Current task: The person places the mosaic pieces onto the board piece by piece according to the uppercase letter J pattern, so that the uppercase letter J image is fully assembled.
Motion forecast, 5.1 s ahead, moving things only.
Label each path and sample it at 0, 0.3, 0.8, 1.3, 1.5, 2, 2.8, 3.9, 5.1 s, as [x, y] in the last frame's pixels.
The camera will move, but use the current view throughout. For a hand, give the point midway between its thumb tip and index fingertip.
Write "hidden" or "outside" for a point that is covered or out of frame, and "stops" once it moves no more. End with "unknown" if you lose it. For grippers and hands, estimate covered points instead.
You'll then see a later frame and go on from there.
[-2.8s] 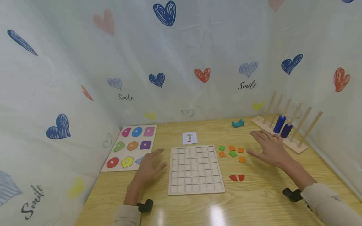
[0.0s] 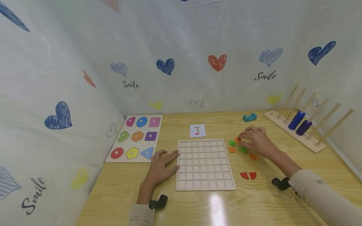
orange square tile: [238, 140] [234, 139] [226, 141] [219, 141] [217, 141] [210, 142] [203, 143] [196, 147] [194, 148]
right hand: [238, 143] [235, 143] [228, 143] [220, 144] [217, 144] [210, 145] [203, 146] [195, 148] [193, 151]

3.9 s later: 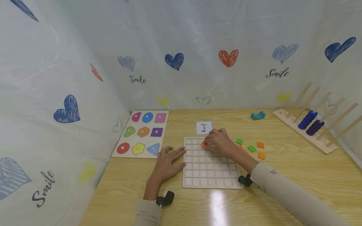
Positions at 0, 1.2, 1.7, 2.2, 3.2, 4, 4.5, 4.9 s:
right hand: [203, 146] [200, 149] [203, 147] [214, 146] [234, 147] [246, 147] [252, 147] [256, 146]

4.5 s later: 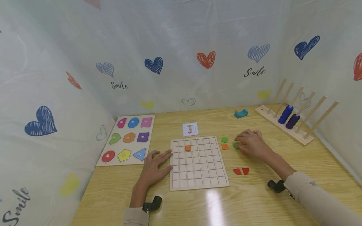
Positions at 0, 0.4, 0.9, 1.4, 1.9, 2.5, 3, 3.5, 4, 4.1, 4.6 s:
orange square tile: [244, 142] [244, 142] [244, 141] [244, 142] [242, 142] [238, 140] [233, 140] [227, 140] [220, 141] [219, 141] [212, 142]
right hand: [235, 144] [239, 143] [242, 144] [243, 143] [242, 144] [238, 143] [233, 143] [226, 143] [219, 144] [218, 144] [211, 145]

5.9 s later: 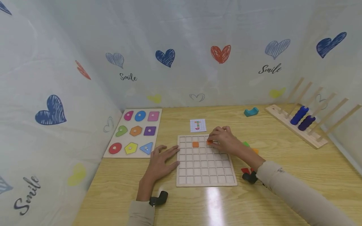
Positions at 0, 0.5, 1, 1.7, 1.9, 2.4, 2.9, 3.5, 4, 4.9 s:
right hand: [208, 144] [207, 146] [207, 146] [209, 145] [214, 144] [225, 145] [232, 145] [235, 141] stops

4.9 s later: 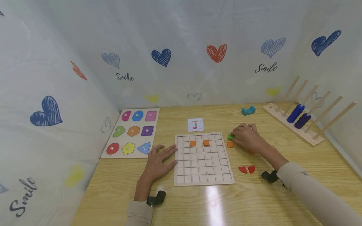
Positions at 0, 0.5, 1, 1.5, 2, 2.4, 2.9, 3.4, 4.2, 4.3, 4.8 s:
green square tile: [230, 137] [226, 138] [222, 137] [217, 138] [212, 138] [208, 138] [205, 140] [201, 141] [199, 143] stops
right hand: [231, 139] [227, 139] [223, 140] [218, 139] [213, 141] [208, 141] [206, 142] [202, 143] [199, 145] stops

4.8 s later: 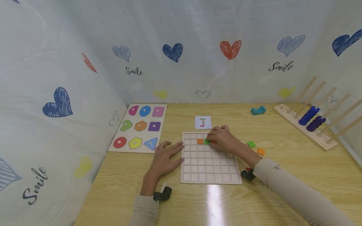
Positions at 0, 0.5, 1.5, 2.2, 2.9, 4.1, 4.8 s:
orange square tile: [239, 145] [239, 145] [239, 145] [239, 144] [239, 145] [231, 142] [224, 143]
right hand: [207, 144] [207, 143] [228, 144] [236, 146] [239, 147] [231, 145] [224, 146]

